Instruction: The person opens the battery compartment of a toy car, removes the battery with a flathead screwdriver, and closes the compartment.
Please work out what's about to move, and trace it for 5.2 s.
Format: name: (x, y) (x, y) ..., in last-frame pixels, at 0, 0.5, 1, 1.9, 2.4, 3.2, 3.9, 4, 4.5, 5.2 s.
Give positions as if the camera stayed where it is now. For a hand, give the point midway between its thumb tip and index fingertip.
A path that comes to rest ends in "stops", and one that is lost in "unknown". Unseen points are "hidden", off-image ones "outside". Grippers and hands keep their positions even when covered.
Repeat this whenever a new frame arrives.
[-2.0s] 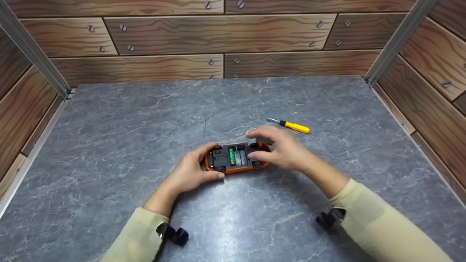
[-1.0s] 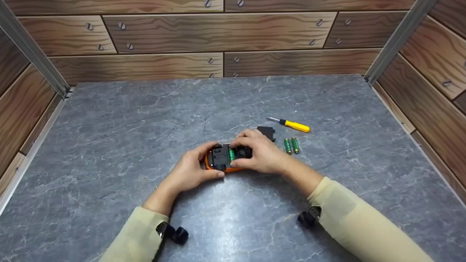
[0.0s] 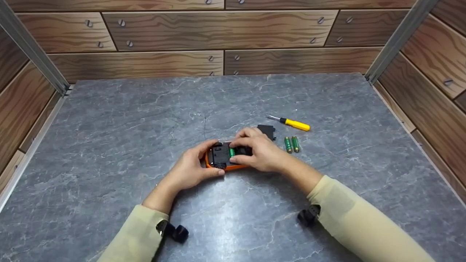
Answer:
green AA battery: (232, 152) (233, 153) (232, 153) (234, 154) (238, 150) (273, 140) (301, 139) (302, 139) (304, 142) (303, 144)
right hand: (237, 157) (237, 158) (238, 159) (240, 159) (244, 155) (277, 145) (304, 143) (305, 144) (306, 146) (306, 147)

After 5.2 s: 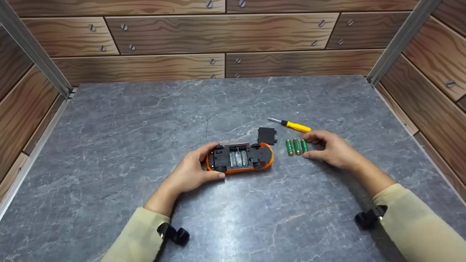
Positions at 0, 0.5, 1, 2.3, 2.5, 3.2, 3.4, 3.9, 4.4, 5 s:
black battery cover: (267, 135) (267, 135) (267, 135) (267, 135) (266, 135) (267, 135) (267, 135) (270, 126) (262, 131) (247, 148)
right hand: (307, 150) (307, 150) (305, 143) (276, 138) (276, 138) (276, 138) (276, 137) (280, 131) (273, 135) (258, 151)

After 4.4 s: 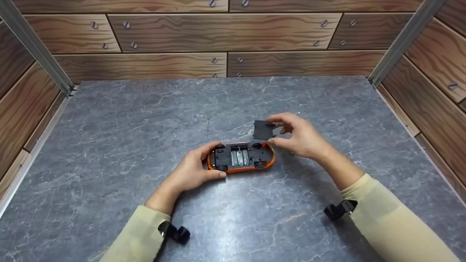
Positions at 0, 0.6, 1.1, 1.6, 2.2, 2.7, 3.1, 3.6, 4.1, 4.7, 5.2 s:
black battery cover: (264, 130) (249, 147) (244, 151) (241, 154) stops
right hand: (274, 135) (259, 150) (254, 154) (252, 157) stops

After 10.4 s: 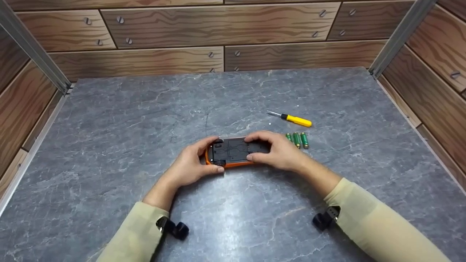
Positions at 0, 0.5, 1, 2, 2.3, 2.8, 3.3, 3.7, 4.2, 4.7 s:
orange toy car: (238, 152) (238, 152) (238, 152) (239, 153) (239, 153) (240, 153) (239, 152) (239, 145) (241, 137) (240, 132)
black battery cover: (237, 149) (237, 150) (237, 150) (238, 150) (238, 150) (238, 150) (238, 150) (238, 142) (239, 132) hidden
left hand: (228, 155) (229, 156) (229, 155) (229, 156) (228, 156) (224, 157) (222, 157) (221, 150) (220, 141) (218, 133)
right hand: (252, 152) (252, 152) (252, 152) (269, 151) (269, 154) (270, 154) (271, 154) (273, 148) (277, 139) (279, 131)

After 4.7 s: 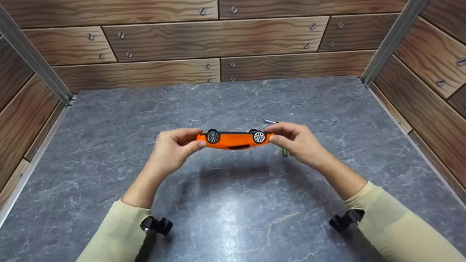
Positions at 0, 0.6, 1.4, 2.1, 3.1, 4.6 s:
orange toy car: (235, 140) (236, 133) (234, 128) (232, 128) (231, 141) (230, 147)
left hand: (213, 141) (216, 138) (215, 135) (210, 128) (213, 139) (214, 145)
right hand: (272, 139) (274, 133) (271, 131) (268, 128) (263, 141) (262, 147)

